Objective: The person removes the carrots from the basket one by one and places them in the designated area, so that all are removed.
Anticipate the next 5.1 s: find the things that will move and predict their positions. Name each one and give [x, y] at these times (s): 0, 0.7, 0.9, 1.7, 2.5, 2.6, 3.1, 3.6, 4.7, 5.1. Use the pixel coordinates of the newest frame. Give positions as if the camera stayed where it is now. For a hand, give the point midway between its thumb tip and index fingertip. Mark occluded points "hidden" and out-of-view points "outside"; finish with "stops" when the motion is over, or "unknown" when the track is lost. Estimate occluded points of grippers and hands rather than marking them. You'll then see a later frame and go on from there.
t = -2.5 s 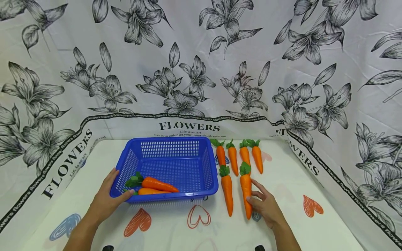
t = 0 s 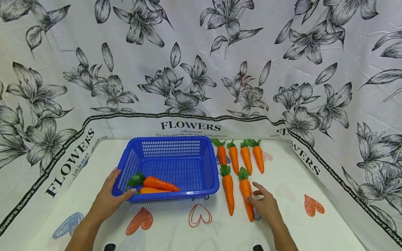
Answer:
orange toy carrot with green leaves: [247, 197] [249, 187] stops
right hand: [247, 190] [254, 171] [256, 162] [235, 140] [187, 134] [182, 134] [162, 141] [152, 149] [143, 163] [144, 171]

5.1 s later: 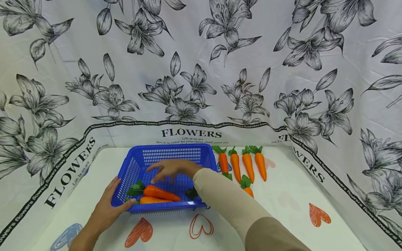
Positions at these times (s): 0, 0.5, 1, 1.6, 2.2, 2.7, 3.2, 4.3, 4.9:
dark orange toy carrot with green leaves: [160, 194] [160, 194] [164, 194] [165, 188] [160, 169] [167, 163] [175, 164] [204, 167] [224, 166]
right hand: [143, 179] [143, 186] [149, 192] [150, 185] [148, 161] [159, 151] [168, 148] [201, 149] [224, 148]

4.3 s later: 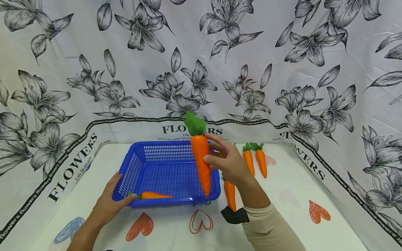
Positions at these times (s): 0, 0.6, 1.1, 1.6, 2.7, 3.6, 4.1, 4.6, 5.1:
dark orange toy carrot with green leaves: [203, 164] [224, 163] [233, 166] [244, 167] [263, 170] [263, 184] [261, 189] [260, 195] [258, 197]
right hand: [200, 145] [223, 145] [235, 149] [247, 152] [269, 158] [265, 174] [263, 180] [261, 185] [259, 190]

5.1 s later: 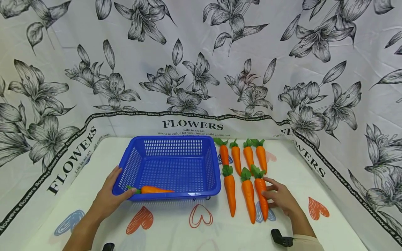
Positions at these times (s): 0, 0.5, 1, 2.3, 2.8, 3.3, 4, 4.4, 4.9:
right hand: [259, 186] [261, 185] [267, 169] [224, 140] [184, 138] [165, 145] [151, 158] [147, 167] [145, 175]

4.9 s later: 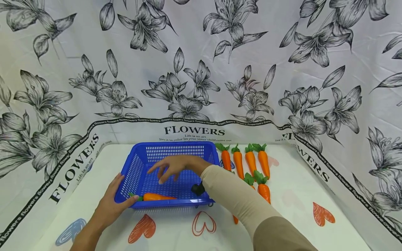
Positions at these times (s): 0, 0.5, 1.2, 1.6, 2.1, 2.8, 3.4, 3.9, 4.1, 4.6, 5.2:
light orange toy carrot with green leaves: [159, 197] [159, 197] [159, 197] [164, 198] [165, 198] [163, 189] [160, 184] [157, 178] [155, 175] [162, 169] [177, 168]
right hand: [148, 181] [147, 184] [149, 197] [152, 199] [153, 199] [150, 189] [148, 181] [147, 173] [147, 168] [158, 158] [174, 157]

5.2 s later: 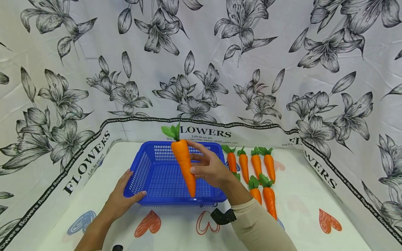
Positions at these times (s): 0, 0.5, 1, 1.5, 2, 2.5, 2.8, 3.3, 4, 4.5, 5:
light orange toy carrot with green leaves: [185, 165] [196, 165] [213, 163] [227, 162] [240, 163] [251, 163] [257, 164] [269, 168] [282, 174] [287, 183] [288, 193]
right hand: [183, 154] [196, 154] [214, 151] [228, 151] [242, 152] [253, 154] [259, 156] [271, 159] [285, 167] [289, 176] [289, 185]

